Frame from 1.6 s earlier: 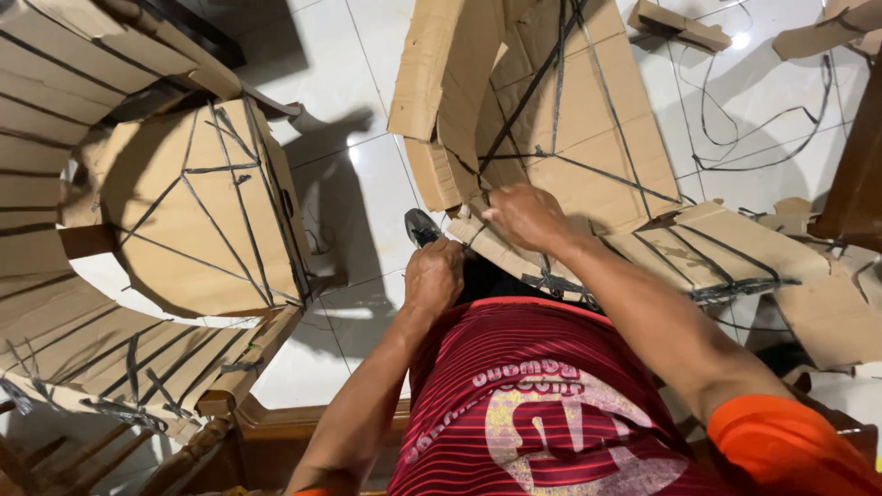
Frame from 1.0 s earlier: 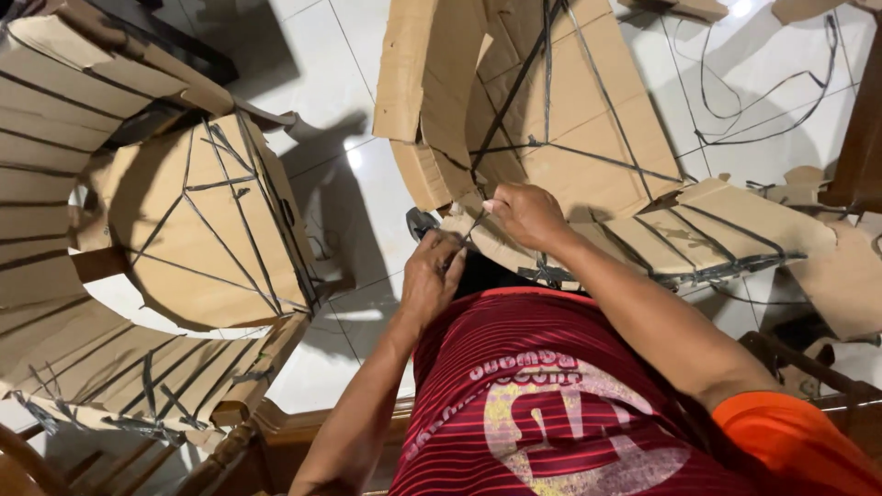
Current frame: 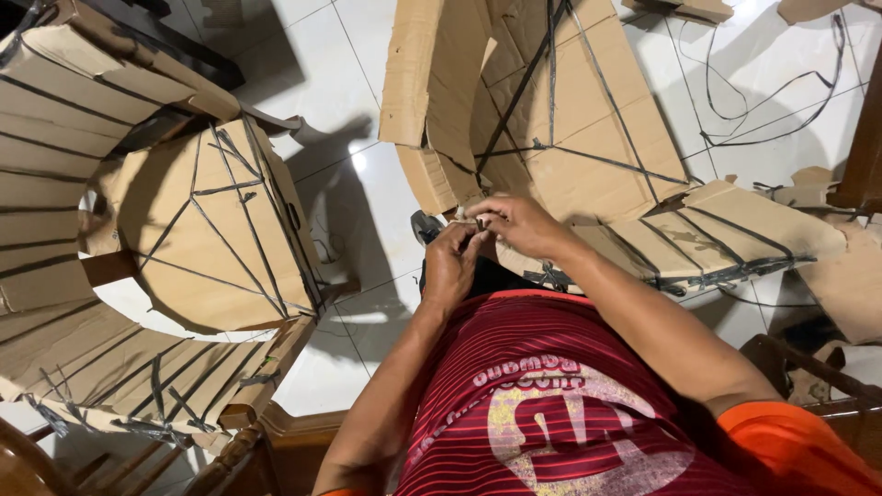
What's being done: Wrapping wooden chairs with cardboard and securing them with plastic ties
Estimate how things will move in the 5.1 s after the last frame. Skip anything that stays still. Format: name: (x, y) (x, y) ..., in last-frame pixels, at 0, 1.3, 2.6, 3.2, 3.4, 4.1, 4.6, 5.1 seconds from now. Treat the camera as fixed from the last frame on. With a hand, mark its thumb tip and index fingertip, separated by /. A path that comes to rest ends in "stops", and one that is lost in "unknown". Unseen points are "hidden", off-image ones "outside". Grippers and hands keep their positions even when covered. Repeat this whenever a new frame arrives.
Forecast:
left hand: (488, 233)/(485, 235) (477, 242)/(458, 215) (466, 245)/(471, 237) (466, 247)/(466, 250) (467, 247)/(467, 253) (426, 285)/(422, 294) (392, 332)/(398, 336) (392, 304)/(392, 305)
right hand: (485, 223)/(468, 215) (481, 232)/(476, 228) (476, 228)/(476, 229) (483, 223)/(485, 221) (488, 213)/(489, 211) (578, 187)/(577, 172) (493, 298)/(478, 309) (455, 311)/(452, 323)

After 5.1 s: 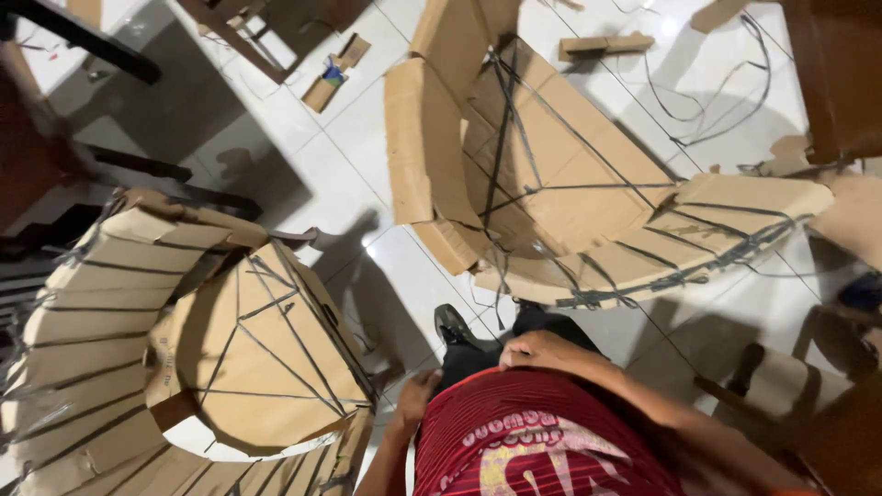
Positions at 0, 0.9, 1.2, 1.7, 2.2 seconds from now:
left hand: (442, 372)/(441, 374) (412, 391)/(419, 383) (386, 397)/(414, 370) (447, 353)/(447, 332) (452, 340)/(470, 344)
right hand: (502, 358)/(503, 370) (499, 389)/(488, 384) (507, 371)/(494, 368) (548, 356)/(534, 355) (549, 390)/(532, 377)

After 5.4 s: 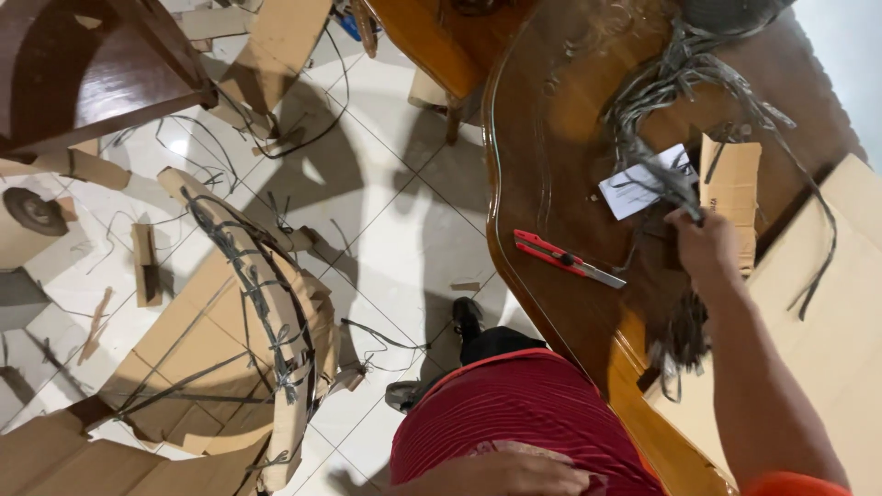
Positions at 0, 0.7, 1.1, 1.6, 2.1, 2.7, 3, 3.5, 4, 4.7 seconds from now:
bundle of black plastic ties: (675, 186) (351, 411) (341, 482) outside outside (248, 377) (259, 339) (238, 284) (252, 287) (217, 273)
left hand: outside/(573, 492) (352, 390)/(402, 353) (237, 480)/outside outside outside (254, 356)/(273, 382) (260, 320)/(286, 341) (233, 267)/(260, 283) (240, 269)/(264, 285) (213, 258)/(230, 268)
right hand: (672, 214)/(671, 221) (401, 435)/(346, 389) (423, 431)/(393, 420) outside/(343, 492) (355, 424)/(340, 387) (378, 207)/(377, 201) (350, 187)/(349, 187) (262, 80)/(264, 85) (135, 42)/(159, 59) (34, 25)/(53, 42)

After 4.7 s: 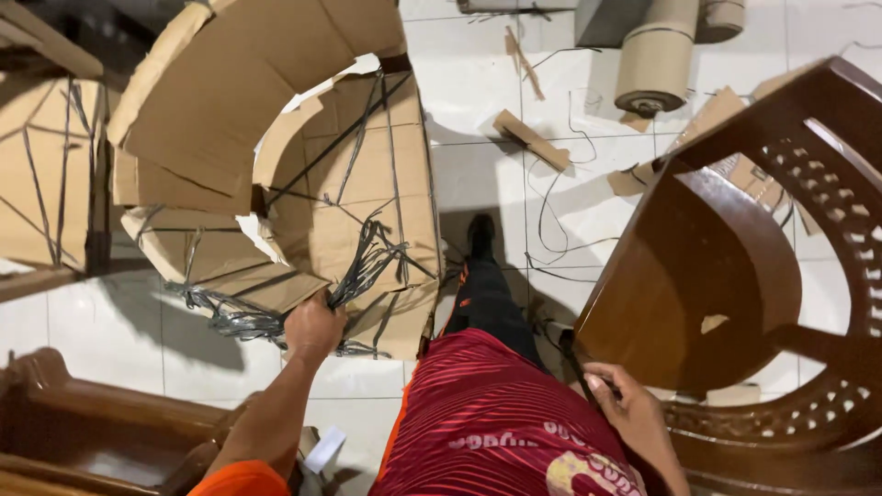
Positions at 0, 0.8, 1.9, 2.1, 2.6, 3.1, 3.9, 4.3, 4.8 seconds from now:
partly tied cardboard-wrapped chair: (296, 186) (296, 186) (296, 186) (296, 186) (319, 153) (311, 167) (312, 173) (312, 164) (309, 171)
bundle of black plastic ties: (331, 296) (345, 317) (445, 253) (448, 253) (446, 278) (471, 196) (446, 183) (442, 112) (369, 192)
left hand: (341, 307)/(330, 305) (343, 301)/(333, 307) (435, 212)/(454, 222) (433, 212)/(453, 224) (431, 239)/(447, 242) (452, 150)/(472, 153) (411, 138)/(429, 128) (408, 69)/(424, 60) (330, 138)/(344, 132)
right hand: (593, 381)/(585, 369) (534, 116)/(529, 123) outside outside outside outside outside stops

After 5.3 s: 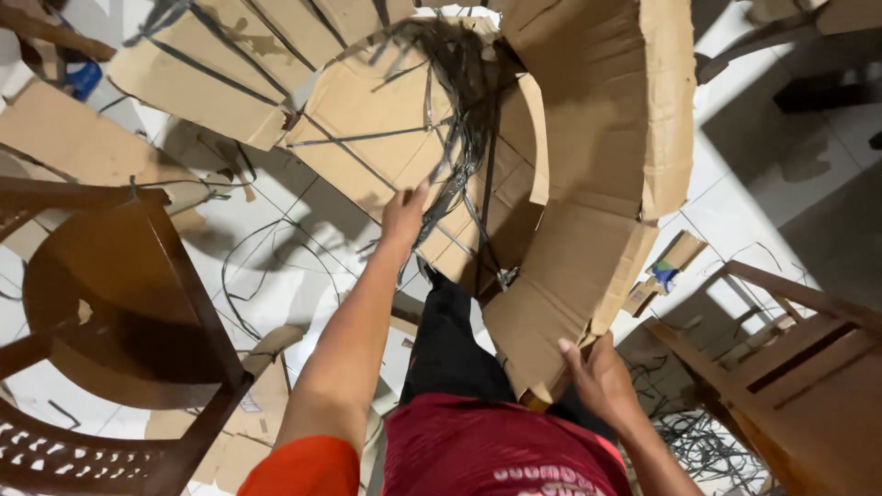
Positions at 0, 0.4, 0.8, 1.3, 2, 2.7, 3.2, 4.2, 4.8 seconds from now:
long black plastic tie: hidden hidden (430, 158) (414, 120) (461, 321) (544, 347) (561, 325) (523, 337) (498, 410)
left hand: (426, 179)/(419, 193) (423, 200)/(417, 194) (417, 190)/(419, 192) (388, 171)/(390, 165) (417, 361)/(419, 330) (338, 383)/(333, 394) (318, 401)/(325, 411) (232, 395)/(258, 419) (466, 379)/(476, 399)
right hand: (564, 341)/(584, 349) (569, 346)/(589, 337) (568, 348)/(586, 340) (574, 352)/(590, 358) (513, 320)/(505, 319) (699, 316)/(699, 340) (753, 244)/(740, 281) (721, 267)/(715, 294) (506, 418)/(495, 356)

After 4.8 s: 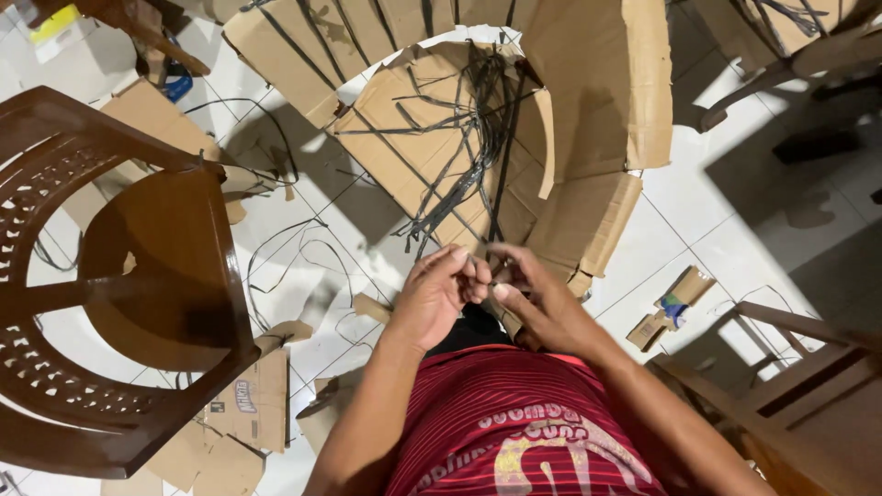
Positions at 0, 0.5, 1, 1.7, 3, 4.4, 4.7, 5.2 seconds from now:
long black plastic tie: (489, 282) (486, 305) (503, 277) (552, 273) (536, 353) (473, 393) (468, 398) (516, 358)
left hand: (464, 251)/(471, 270) (473, 263)/(470, 282) (435, 237)/(441, 253) (501, 278)/(516, 285) (489, 270)/(495, 272) (491, 271)/(485, 269) (490, 276)/(485, 272) (507, 287)/(503, 302)
right hand: (495, 286)/(490, 240) (496, 326)/(498, 332) (552, 295)/(545, 301) (577, 296)/(570, 296) (617, 345)/(599, 346) (532, 293)/(528, 277) (536, 328)/(534, 319) (578, 341)/(579, 350)

